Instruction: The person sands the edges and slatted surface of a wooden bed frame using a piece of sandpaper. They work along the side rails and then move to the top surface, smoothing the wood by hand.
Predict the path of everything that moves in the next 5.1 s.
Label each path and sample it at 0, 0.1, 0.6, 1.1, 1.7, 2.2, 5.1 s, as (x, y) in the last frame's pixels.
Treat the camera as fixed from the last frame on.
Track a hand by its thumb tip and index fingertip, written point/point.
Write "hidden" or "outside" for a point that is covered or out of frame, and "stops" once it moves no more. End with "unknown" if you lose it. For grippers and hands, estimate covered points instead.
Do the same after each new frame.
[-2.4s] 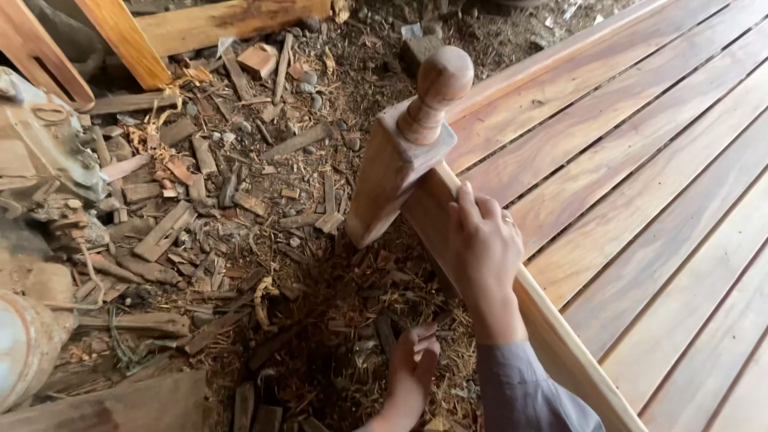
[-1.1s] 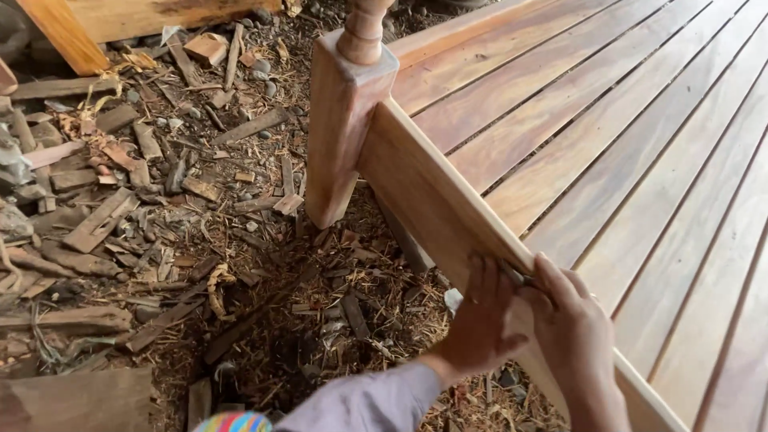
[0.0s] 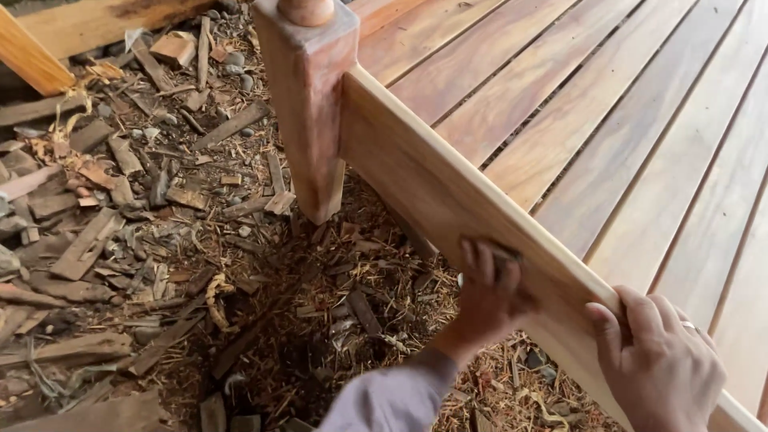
small grey piece of sandpaper: (498, 254) (476, 218) (442, 202) hidden hidden hidden (430, 244)
left hand: (548, 308)/(517, 266) (502, 256)/(463, 206) (471, 231)/(432, 193) (466, 240)/(423, 214) (401, 191)/(368, 171) (378, 193)/(381, 182) (417, 234)/(421, 235)
right hand: (593, 306)/(617, 293) (593, 307)/(617, 294) (606, 301)/(627, 283) (626, 290)/(637, 286) (629, 304)/(644, 288) (624, 306)/(643, 288) (628, 312)/(642, 300)

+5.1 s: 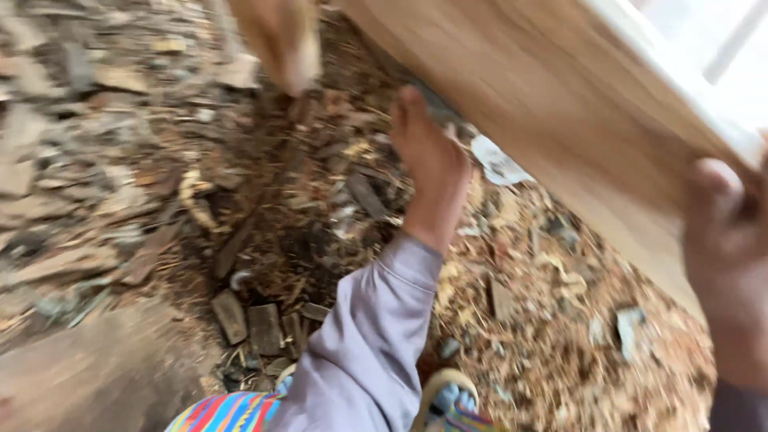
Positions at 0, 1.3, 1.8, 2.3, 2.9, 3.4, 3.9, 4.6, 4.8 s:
small grey piece of sandpaper: (434, 110) hidden hidden (583, 246) (712, 351) outside outside outside outside
right hand: (710, 181)/(738, 164) outside outside outside (625, 397)/(682, 378) (707, 321)/outside outside outside outside

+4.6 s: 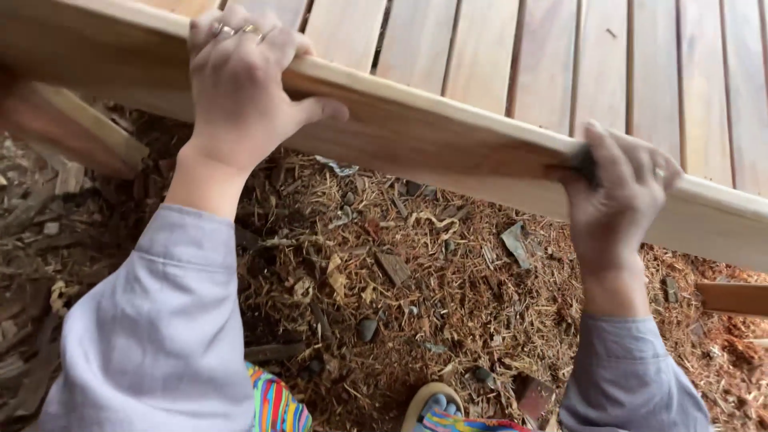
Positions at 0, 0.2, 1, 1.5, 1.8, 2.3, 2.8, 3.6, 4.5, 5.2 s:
small grey piece of sandpaper: (584, 162) (504, 138) (554, 199) (524, 178) (443, 162) (450, 169) (497, 175) (466, 147) (466, 148) (499, 182)
right hand: (553, 157)/(588, 128) (481, 150)/(509, 107) (542, 200)/(568, 196) (519, 166)/(573, 155) (474, 155)/(469, 165) (457, 160)/(475, 166) (506, 167)/(518, 190) (471, 144)/(485, 152) (466, 145)/(486, 150) (489, 167)/(520, 172)

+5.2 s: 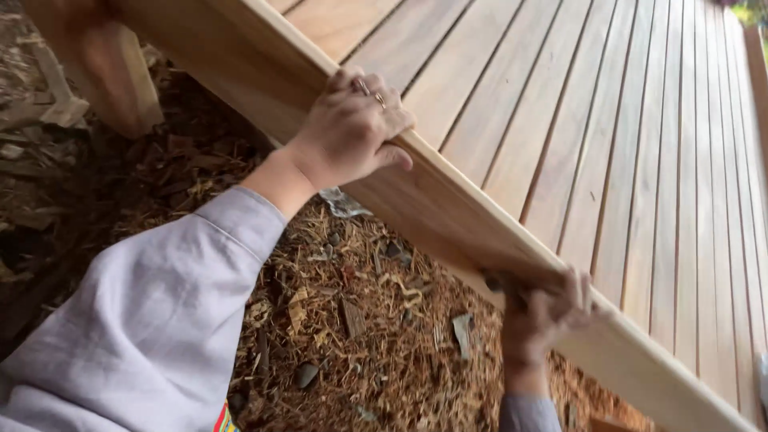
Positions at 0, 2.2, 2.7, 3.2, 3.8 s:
small grey piece of sandpaper: (502, 284) (710, 394) (695, 398) (627, 365) (465, 228)
right hand: (497, 269)/(521, 283) (677, 403)/(698, 387) (652, 370)/(690, 395) (567, 334)/(615, 364) (443, 254)/(446, 227)

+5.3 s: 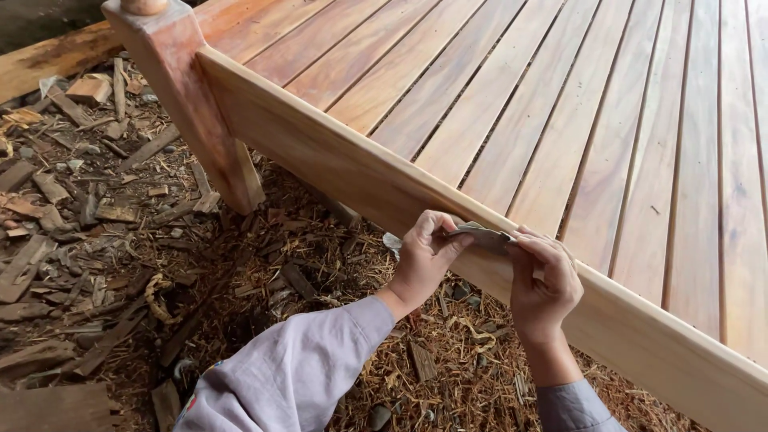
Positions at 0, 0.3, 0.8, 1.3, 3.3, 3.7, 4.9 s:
small grey piece of sandpaper: (484, 236) (473, 236) (488, 255) (474, 253) hidden hidden (527, 247)
left hand: (469, 235)/(452, 232) (463, 234)/(449, 225) (465, 275)/(458, 284) (461, 259)/(459, 247) (373, 159)/(387, 145) (426, 183)/(429, 172) (508, 248)/(537, 248)
right hand: (508, 241)/(518, 244) (494, 253)/(506, 253) (508, 271)/(531, 250) (492, 264)/(508, 250) (575, 257)/(576, 267) (573, 258)/(575, 265) (445, 295)/(460, 264)

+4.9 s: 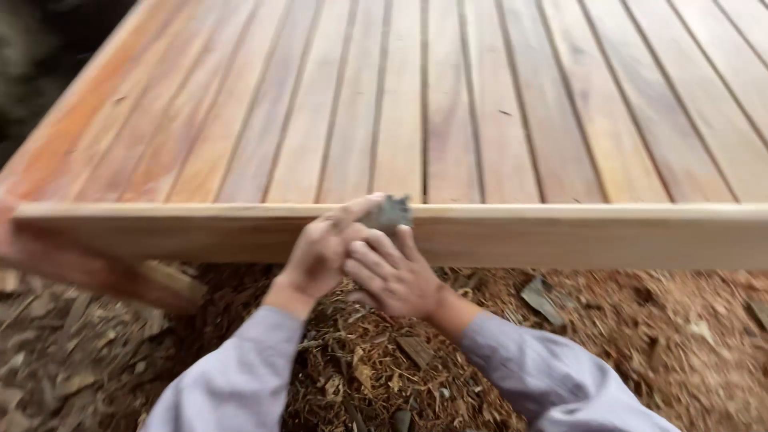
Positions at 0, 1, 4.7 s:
small grey piece of sandpaper: (388, 215) (452, 236) outside
left hand: (369, 227)/(389, 214) (348, 234)/(311, 204) (482, 234)/(453, 198)
right hand: (346, 297)/(346, 262) (435, 254)/(429, 250) outside

